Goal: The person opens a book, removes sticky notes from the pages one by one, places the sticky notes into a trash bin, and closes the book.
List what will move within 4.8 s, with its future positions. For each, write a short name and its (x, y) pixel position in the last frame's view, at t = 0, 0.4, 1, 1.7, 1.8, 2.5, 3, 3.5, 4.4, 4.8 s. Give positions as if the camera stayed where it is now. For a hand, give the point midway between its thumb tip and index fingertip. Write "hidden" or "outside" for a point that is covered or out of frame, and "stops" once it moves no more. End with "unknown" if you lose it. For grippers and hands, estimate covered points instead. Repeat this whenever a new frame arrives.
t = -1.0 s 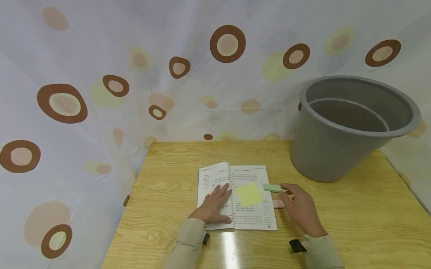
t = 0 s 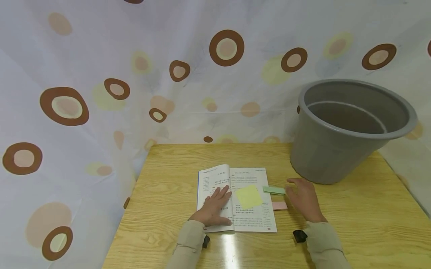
green clip: (274, 191) (274, 191) (274, 189) (274, 190) (275, 190) (277, 184) (276, 180) (290, 161) (362, 112) (358, 114)
right hand: (289, 181) (287, 181) (281, 185) (280, 188) (280, 188) (282, 185) (280, 181) (295, 164) (366, 116) (364, 119)

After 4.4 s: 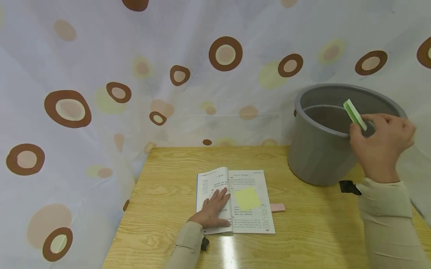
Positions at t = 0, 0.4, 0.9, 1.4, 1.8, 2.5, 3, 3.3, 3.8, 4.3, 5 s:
right hand: (359, 119) (357, 121) (357, 122) (355, 132) (335, 150) (255, 196) (252, 197) (251, 197) (249, 197) (248, 198) (249, 205)

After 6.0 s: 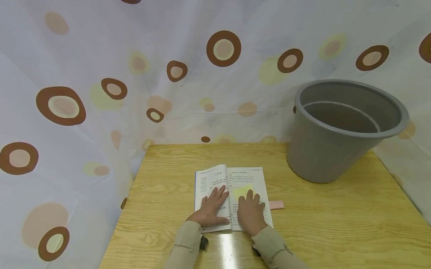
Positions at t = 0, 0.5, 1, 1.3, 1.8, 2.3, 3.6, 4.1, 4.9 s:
yellow sticky note: (243, 193) (243, 194) (260, 185) (297, 155) (385, 105) (369, 108) hidden hidden hidden
right hand: (246, 202) (249, 200) (269, 190) (309, 173) (388, 124) (377, 117) (368, 130) (324, 155) (274, 201)

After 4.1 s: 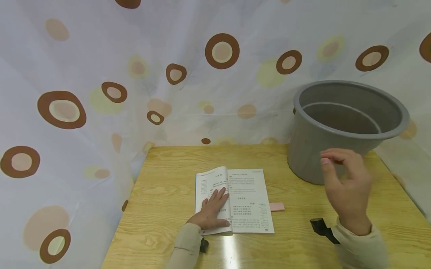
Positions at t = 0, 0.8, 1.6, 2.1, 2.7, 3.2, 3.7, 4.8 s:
right hand: (323, 156) (274, 203) (273, 206) (271, 206) (267, 201) (229, 217) (222, 220) (230, 227)

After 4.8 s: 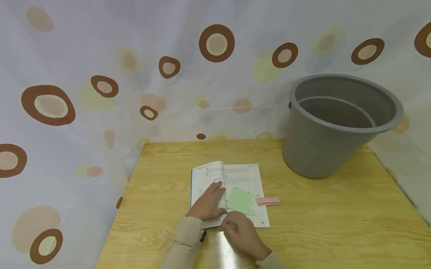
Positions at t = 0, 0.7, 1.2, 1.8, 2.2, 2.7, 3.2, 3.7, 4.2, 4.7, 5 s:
right hand: (226, 223) (233, 225) (234, 228) (234, 227) (234, 224) (243, 207) (245, 202) stops

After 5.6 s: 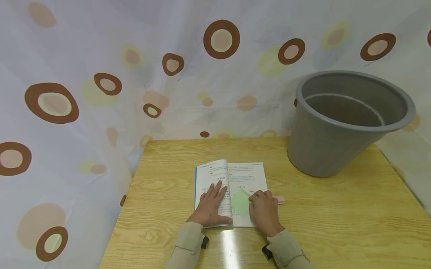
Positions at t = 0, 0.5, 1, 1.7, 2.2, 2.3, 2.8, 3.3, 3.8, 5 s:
green sticky note: (241, 202) (243, 200) (248, 198) (289, 152) (356, 103) (358, 97) (354, 104) hidden hidden hidden
right hand: (253, 199) (257, 192) (261, 186) (309, 144) (381, 91) (383, 88) (377, 91) (374, 91) (374, 108) (275, 198)

